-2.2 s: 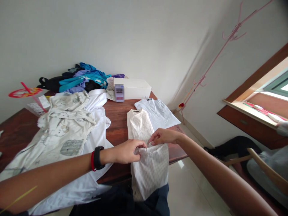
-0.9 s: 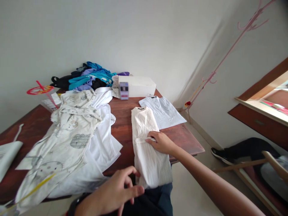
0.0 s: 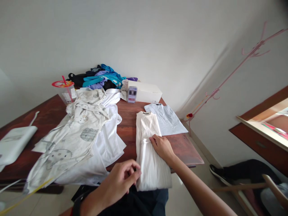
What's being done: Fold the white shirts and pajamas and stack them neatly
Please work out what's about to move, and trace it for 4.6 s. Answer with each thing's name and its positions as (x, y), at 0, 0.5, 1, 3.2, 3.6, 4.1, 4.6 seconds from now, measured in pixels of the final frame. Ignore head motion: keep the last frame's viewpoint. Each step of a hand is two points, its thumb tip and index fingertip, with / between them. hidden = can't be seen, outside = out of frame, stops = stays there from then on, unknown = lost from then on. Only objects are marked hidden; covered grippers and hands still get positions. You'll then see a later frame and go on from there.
cream ribbed shirt: (151, 150) (151, 150) (151, 149) (148, 126) (148, 127) (147, 129) (147, 130)
left hand: (142, 171)/(140, 173) (143, 146)/(144, 140) (143, 142)/(144, 134) (143, 123)/(139, 113) (144, 123)/(143, 116) (147, 125)/(149, 117) (149, 123)/(150, 119)
right hand: (151, 138)/(154, 143) (158, 136)/(159, 141) (157, 136)/(158, 140) (159, 127)/(157, 126) (159, 127)/(158, 124) (148, 123)/(148, 117) (148, 121)/(150, 117)

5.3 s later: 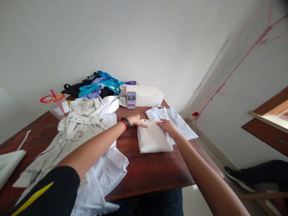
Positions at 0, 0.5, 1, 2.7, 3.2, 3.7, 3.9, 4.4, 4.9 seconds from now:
cream ribbed shirt: (153, 137) (154, 136) (150, 128) (139, 132) (138, 133) (147, 133) (149, 134) (151, 135) (147, 132)
left hand: (148, 128)/(143, 121) (147, 124)/(150, 124) (144, 122)/(149, 119) unknown
right hand: (157, 123)/(159, 120) (159, 119)/(159, 116) (164, 128)/(156, 122) (137, 136)/(139, 120) (134, 144)/(138, 123) (142, 148)/(138, 127) (148, 136)/(144, 124) (160, 124)/(153, 121) (152, 125)/(149, 124)

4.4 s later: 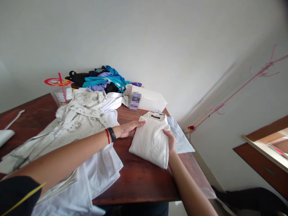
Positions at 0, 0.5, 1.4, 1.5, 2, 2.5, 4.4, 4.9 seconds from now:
cream ribbed shirt: (151, 140) (147, 136) (152, 141) (151, 141) (154, 138) (153, 140) hidden hidden
left hand: (147, 122)/(149, 126) (146, 120)/(147, 121) (146, 126)/(145, 126) (147, 128)/(146, 129) (147, 126)/(141, 120) (148, 129)/(151, 128) unknown
right hand: (163, 130)/(155, 126) (154, 130)/(150, 128) (156, 133)/(154, 131) (158, 133)/(155, 131) (161, 132)/(157, 129) (159, 133)/(156, 129) (148, 133)/(148, 128) (142, 140)/(145, 126)

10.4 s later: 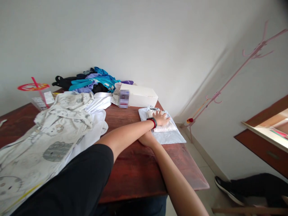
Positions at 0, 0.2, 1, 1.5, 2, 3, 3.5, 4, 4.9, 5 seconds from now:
cartoon-print white pajamas: (56, 133) (56, 133) (36, 147) (38, 154) (20, 153) (28, 149) (15, 151) (12, 152) hidden hidden

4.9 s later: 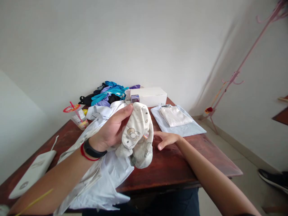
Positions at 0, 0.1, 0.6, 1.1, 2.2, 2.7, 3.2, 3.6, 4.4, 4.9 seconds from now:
cartoon-print white pajamas: (125, 141) (125, 140) (111, 143) (109, 141) (107, 142) (120, 145) (131, 166) (120, 160) (122, 160) (123, 160)
left hand: (134, 106)/(146, 110) (140, 107)/(144, 106) (135, 139)/(126, 137) (127, 129)/(126, 128) (142, 132)/(141, 130) unknown
right hand: (159, 151)/(143, 137) (160, 152)/(145, 141) (152, 125)/(149, 125) (161, 118)/(159, 116) (153, 136)/(152, 127) (157, 120)/(157, 118) (176, 111)/(174, 108) (165, 115)/(164, 113) (161, 121)/(160, 116) (157, 122)/(158, 117)

